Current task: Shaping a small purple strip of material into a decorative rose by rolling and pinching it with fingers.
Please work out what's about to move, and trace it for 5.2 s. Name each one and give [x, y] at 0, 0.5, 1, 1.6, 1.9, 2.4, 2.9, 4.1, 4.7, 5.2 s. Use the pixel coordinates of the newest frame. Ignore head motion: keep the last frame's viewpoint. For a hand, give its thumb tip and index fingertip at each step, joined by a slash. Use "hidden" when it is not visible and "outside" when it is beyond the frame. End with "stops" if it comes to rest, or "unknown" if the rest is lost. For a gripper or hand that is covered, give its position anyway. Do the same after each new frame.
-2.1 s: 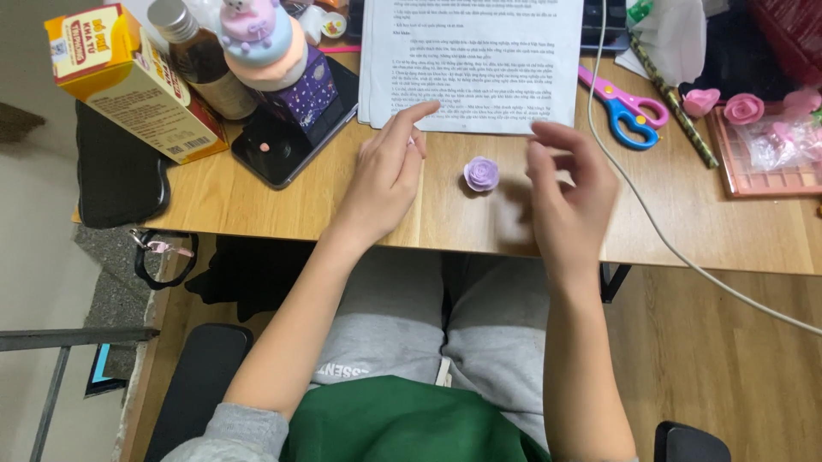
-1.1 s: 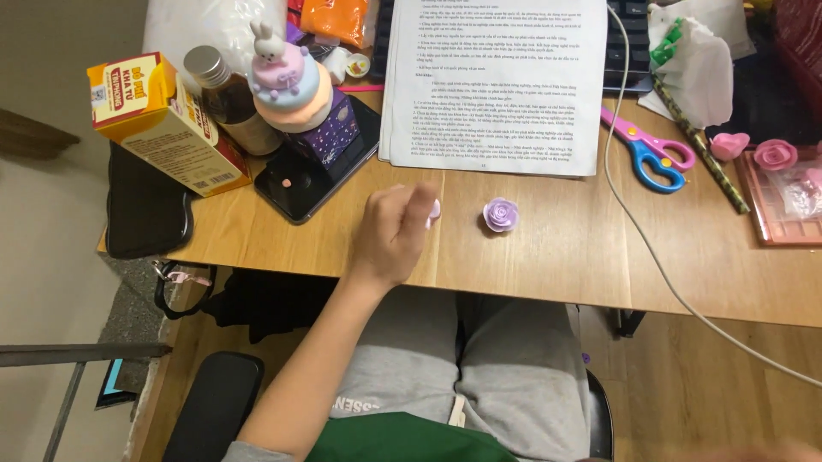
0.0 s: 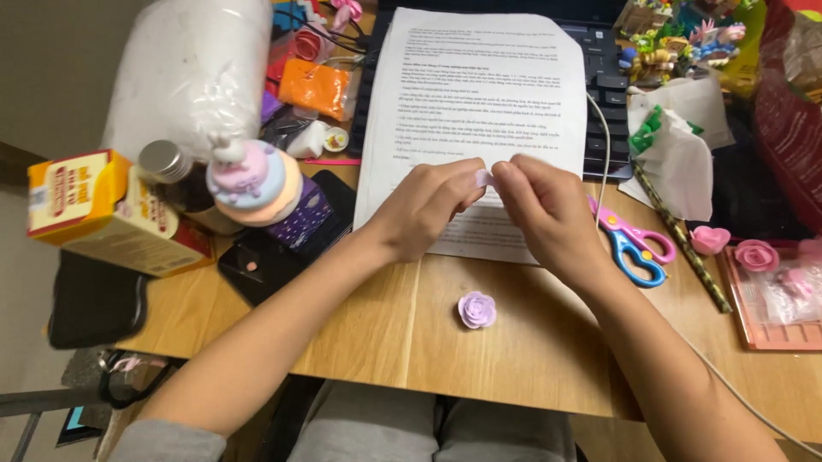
lilac clay lump: [483, 178] [498, 164] [465, 123] [486, 158] [493, 174] [488, 157] [490, 172] [460, 187] [439, 176] [443, 184]
left hand: [473, 169]/[473, 210] [486, 165]/[499, 166] [428, 122]/[455, 100] [471, 152]/[479, 149] [487, 168]/[496, 155] [477, 161]/[476, 150] [482, 169]/[505, 149] [458, 193]/[493, 170] [471, 165]/[478, 157] [496, 170]/[506, 152]
right hand: [503, 162]/[513, 207] [564, 134]/[541, 209] [544, 141]/[521, 156] [513, 171]/[506, 169] [510, 172]/[505, 171] [506, 178]/[501, 177] [508, 174]/[503, 175] [502, 169]/[497, 177] [500, 174]/[489, 176] [499, 174]/[488, 177]

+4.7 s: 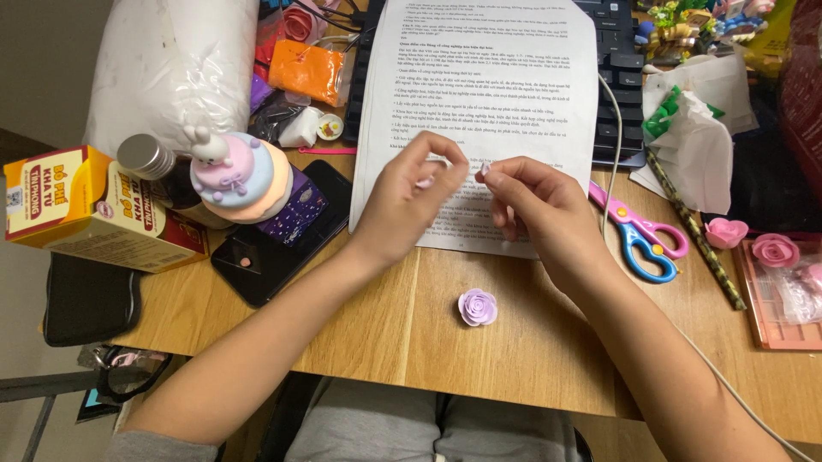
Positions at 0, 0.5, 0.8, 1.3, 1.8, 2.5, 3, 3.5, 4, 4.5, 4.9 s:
lilac clay lump: [425, 181] [427, 191] [426, 191] [424, 188] [433, 196] [430, 201] [429, 202] [429, 197] [434, 201] [438, 205] [442, 208]
small lilac clay petal: [485, 168] [488, 169] [494, 168] [480, 181] [492, 180] [498, 175] [490, 188] [492, 184] [507, 174] [524, 163] hidden
left hand: [458, 169]/[466, 159] [483, 176]/[494, 156] [483, 184]/[496, 162] [477, 168]/[484, 167] [480, 178]/[485, 177] [483, 186]/[497, 174] [481, 192]/[490, 183] [478, 187]/[470, 137] [461, 185]/[432, 125] [469, 186]/[452, 126] [482, 206]/[493, 167]
right hand: [490, 177]/[479, 178] [489, 176]/[478, 179] [492, 174]/[476, 181] [490, 186]/[475, 188] [497, 178]/[486, 179] [506, 169]/[495, 179] [493, 172]/[471, 185] [503, 168]/[493, 183] [547, 143]/[534, 200] [501, 164]/[500, 157] [540, 143]/[526, 215]

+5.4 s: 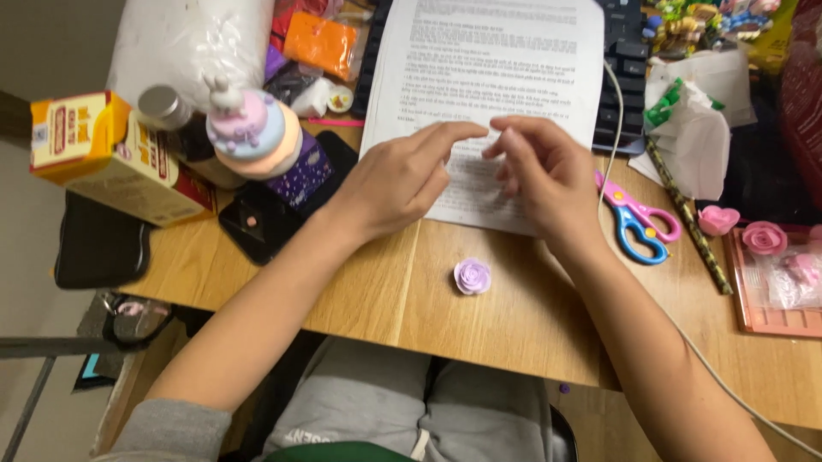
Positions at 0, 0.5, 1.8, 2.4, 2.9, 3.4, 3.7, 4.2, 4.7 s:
left hand: [437, 168]/[486, 132] [403, 240]/[444, 222] [501, 147]/[509, 130] [500, 141]/[502, 124] [500, 142]/[508, 127] [497, 139]/[506, 127] [497, 141]/[506, 128] [496, 141]/[503, 129] [494, 145]/[497, 133]
right hand: [508, 135]/[495, 125] [515, 131]/[498, 177] [517, 140]/[504, 152] [511, 138]/[511, 174] [507, 146]/[520, 169] [507, 149]/[491, 150] [503, 155]/[496, 148] [508, 149]/[497, 145] [503, 155]/[495, 149]

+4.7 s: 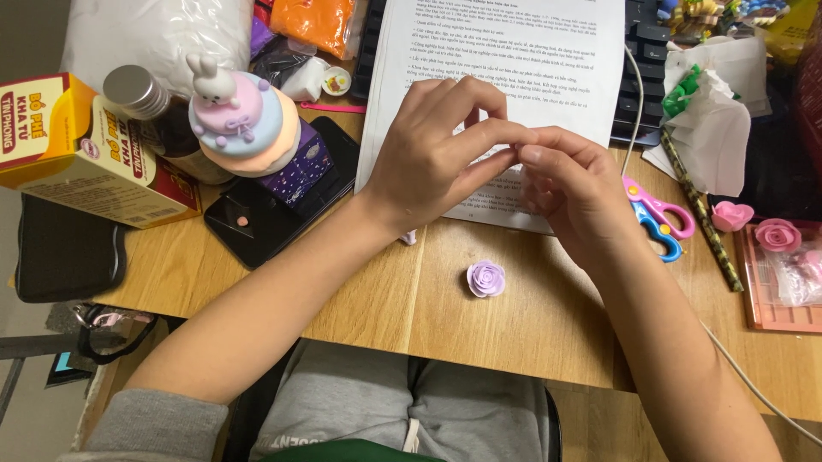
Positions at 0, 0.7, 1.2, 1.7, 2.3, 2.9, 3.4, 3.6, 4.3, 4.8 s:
left hand: [519, 144]/[526, 132] [521, 145]/[518, 135] [516, 146]/[517, 137] [513, 150]/[515, 140] [514, 153]/[515, 136] [508, 156]/[510, 135] [505, 155]/[509, 147] [509, 161]/[517, 139] [511, 155]/[519, 130] [513, 161]/[524, 128]
right hand: [526, 154]/[515, 147] [524, 157]/[508, 146] [517, 159]/[504, 150] [513, 159]/[500, 153] [512, 160]/[501, 154] [506, 163]/[497, 157] [523, 163]/[500, 158] [525, 163]/[502, 165] [523, 147]/[507, 157] [518, 152]/[511, 149]

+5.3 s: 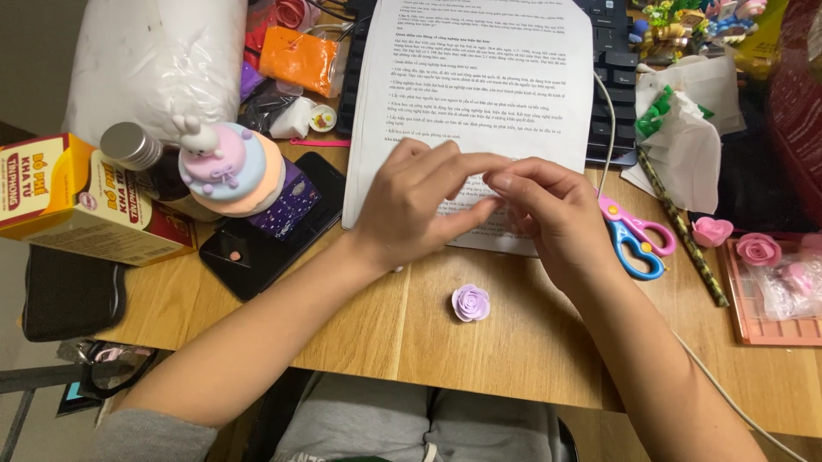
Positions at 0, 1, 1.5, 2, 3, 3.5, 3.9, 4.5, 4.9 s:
small lilac clay petal: [488, 178] [492, 175] [489, 175] [487, 175] [487, 176] [486, 177] [486, 169] [502, 162] [495, 163]
left hand: [497, 196]/[508, 162] [497, 187]/[502, 161] [497, 191]/[502, 163] [497, 192]/[506, 157] [494, 187]/[502, 164] [494, 190]/[498, 161] [499, 190]/[501, 153] [495, 173]/[503, 165] [497, 183]/[501, 171]
right hand: [500, 181]/[493, 183] [499, 180]/[490, 178] [502, 180]/[493, 177] [501, 178]/[492, 177] [498, 179]/[486, 185] [495, 179]/[487, 181] [499, 173]/[489, 175] [502, 169]/[497, 148] [503, 168]/[497, 160]

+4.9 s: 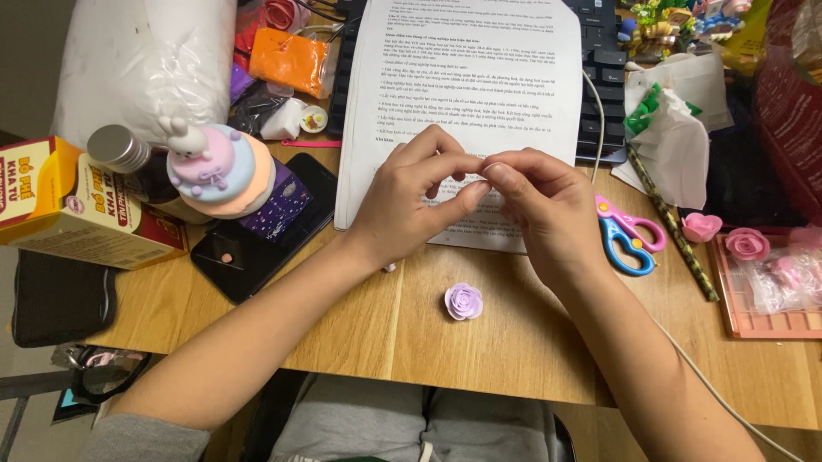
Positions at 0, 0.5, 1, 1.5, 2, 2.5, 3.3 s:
left hand: [486, 184]/[490, 172] [477, 185]/[475, 189] [477, 183]/[482, 186] [479, 184]/[490, 173] [481, 178]/[491, 164] [478, 165]/[478, 177] [477, 175]/[475, 191]
right hand: [493, 169]/[487, 161] [479, 177]/[485, 173] [481, 175]/[480, 164] [477, 165]/[485, 149] [484, 161]/[483, 154] [496, 162]/[490, 150] [481, 170]/[484, 165]

